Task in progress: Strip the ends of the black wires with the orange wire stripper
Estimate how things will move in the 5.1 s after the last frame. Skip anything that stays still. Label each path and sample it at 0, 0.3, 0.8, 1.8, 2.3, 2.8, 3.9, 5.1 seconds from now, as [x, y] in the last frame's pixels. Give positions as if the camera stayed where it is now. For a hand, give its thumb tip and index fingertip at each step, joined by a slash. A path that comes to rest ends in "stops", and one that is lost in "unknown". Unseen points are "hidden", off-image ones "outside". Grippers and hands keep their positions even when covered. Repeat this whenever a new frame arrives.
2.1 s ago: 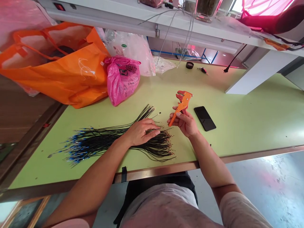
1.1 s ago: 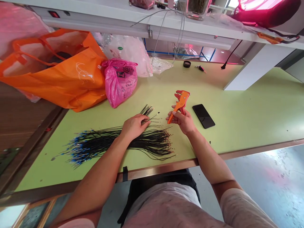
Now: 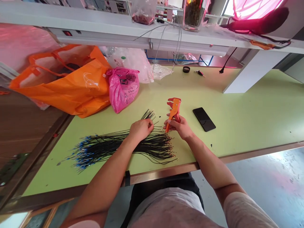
orange wire stripper: [174, 112] [171, 115] [165, 119] [161, 126] [161, 126] [161, 126] [179, 108] [174, 111]
thin black wire: [148, 127] [144, 126] [136, 124] [135, 125] [134, 125] [133, 126] [145, 135] hidden
left hand: [152, 126]/[152, 127] [149, 121]/[150, 121] [146, 117]/[147, 118] [147, 121]/[146, 125] [146, 122]/[144, 125] [145, 123]/[143, 126] [159, 132]/[160, 130] [150, 124]/[150, 126]
right hand: [166, 121]/[168, 116] [166, 126]/[166, 119] [164, 132]/[160, 121] [162, 141]/[157, 134] [159, 141]/[159, 138] [159, 140]/[160, 139] [176, 116]/[172, 112] [168, 122]/[166, 116]

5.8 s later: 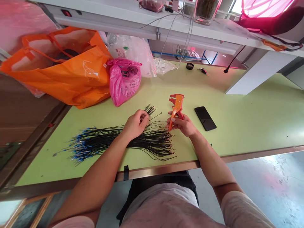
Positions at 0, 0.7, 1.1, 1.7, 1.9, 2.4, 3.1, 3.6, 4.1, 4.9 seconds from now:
orange wire stripper: [177, 109] [166, 121] [165, 122] [165, 123] [165, 123] [165, 123] [164, 123] [163, 123] [163, 123] [175, 110]
thin black wire: [146, 121] [140, 120] [138, 119] stops
right hand: [171, 120]/[170, 114] [166, 135]/[161, 129] [166, 136]/[160, 130] [165, 138]/[160, 132] [164, 136]/[160, 132] [162, 135]/[161, 134] [162, 136]/[160, 133] [159, 135]/[160, 135] [158, 135]/[162, 136] [173, 121]/[167, 117]

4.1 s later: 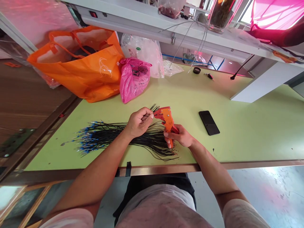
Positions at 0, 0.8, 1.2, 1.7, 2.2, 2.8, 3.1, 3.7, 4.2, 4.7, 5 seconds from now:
orange wire stripper: [169, 124] [181, 111] [188, 109] [187, 110] [184, 111] [184, 111] [183, 111] [171, 120] stops
left hand: [155, 117]/[151, 118] [153, 115]/[153, 117] [164, 133]/[164, 133] [152, 119]/[151, 119] [149, 119]/[148, 120] [150, 115]/[150, 116] [152, 116]/[153, 111] [156, 115]/[157, 114] [156, 115]/[156, 116] [155, 116]/[155, 117] [154, 115]/[153, 116]
right hand: [163, 135]/[167, 136] [178, 122]/[173, 118] [182, 117]/[179, 112] [180, 118]/[178, 113] [178, 120]/[175, 114] [178, 120]/[176, 114] [177, 120]/[175, 115] [169, 134]/[166, 128] [169, 136]/[164, 130] stops

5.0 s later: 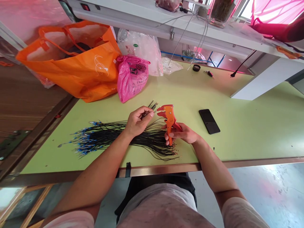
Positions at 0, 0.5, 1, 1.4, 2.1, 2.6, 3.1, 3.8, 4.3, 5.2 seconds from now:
orange wire stripper: [170, 121] [169, 123] [170, 123] [170, 123] [169, 122] [189, 108] [187, 108] [184, 110] [177, 115] [170, 122]
thin black wire: [143, 116] [144, 118] [144, 117] [144, 117] [144, 117] [153, 129] hidden hidden hidden hidden
thin black wire: hidden hidden hidden hidden hidden hidden hidden hidden [151, 116] [144, 117]
left hand: [154, 114]/[153, 115] [155, 116]/[154, 118] [154, 116]/[153, 118] [154, 116]/[153, 117] [154, 115]/[153, 117] [166, 131]/[168, 126] [153, 114]/[153, 113] [155, 111]/[153, 112] [156, 113]/[155, 114] [155, 115]/[154, 117]
right hand: [169, 136]/[164, 130] [168, 136]/[164, 132] [167, 134]/[164, 132] [166, 132]/[166, 133] [167, 132]/[166, 131] [184, 116]/[180, 111] [182, 117]/[178, 112] [178, 120]/[175, 114] [174, 125]/[171, 121] [170, 136]/[165, 131]

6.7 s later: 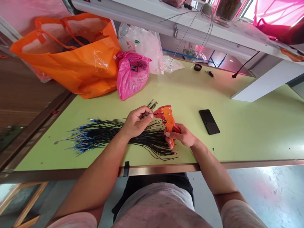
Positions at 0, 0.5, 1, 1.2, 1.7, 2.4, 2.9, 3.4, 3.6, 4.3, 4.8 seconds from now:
orange wire stripper: [170, 123] [169, 121] [189, 108] [188, 108] [186, 109] [184, 110] [186, 109] [183, 110] [177, 115] [172, 120] [171, 122]
thin black wire: [143, 116] [143, 117] [153, 127] hidden hidden hidden hidden hidden hidden hidden hidden
left hand: [155, 116]/[151, 118] [155, 116]/[152, 118] [165, 127]/[164, 127] [169, 132]/[171, 129] [153, 114]/[153, 113] [156, 116]/[155, 115] [159, 118]/[156, 118] [159, 119]/[157, 118] [157, 115]/[156, 114] stops
right hand: [165, 134]/[168, 135] [167, 132]/[168, 132] [184, 117]/[180, 112] [183, 117]/[178, 113] [179, 119]/[176, 114] [178, 121]/[175, 115] [179, 118]/[177, 113] [177, 120]/[175, 115] [176, 125]/[171, 121] [172, 133]/[167, 129] [172, 135]/[166, 131]

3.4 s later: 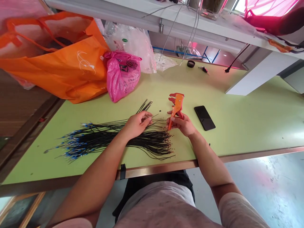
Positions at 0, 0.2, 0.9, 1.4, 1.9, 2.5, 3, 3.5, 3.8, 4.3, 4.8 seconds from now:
orange wire stripper: [177, 108] [171, 113] [166, 119] [165, 121] [165, 122] [164, 121] [166, 119] [182, 105] stops
thin black wire: [145, 120] [142, 117] [140, 117] [139, 117] [138, 116] [137, 116] [138, 117] [148, 127] hidden hidden hidden
left hand: [153, 119]/[152, 118] [151, 115]/[150, 114] [151, 114]/[149, 116] [150, 115]/[150, 116] [149, 114]/[148, 115] [148, 115]/[146, 116] [147, 113]/[147, 115] [159, 127]/[160, 128] [159, 126]/[162, 124] [154, 122]/[156, 120] [146, 113]/[146, 111]
right hand: [171, 119]/[170, 114] [170, 124]/[165, 120] [167, 132]/[162, 128] [166, 134]/[161, 130] [163, 131]/[161, 131] [160, 132]/[162, 133] [164, 129]/[163, 128] [178, 115]/[174, 111] stops

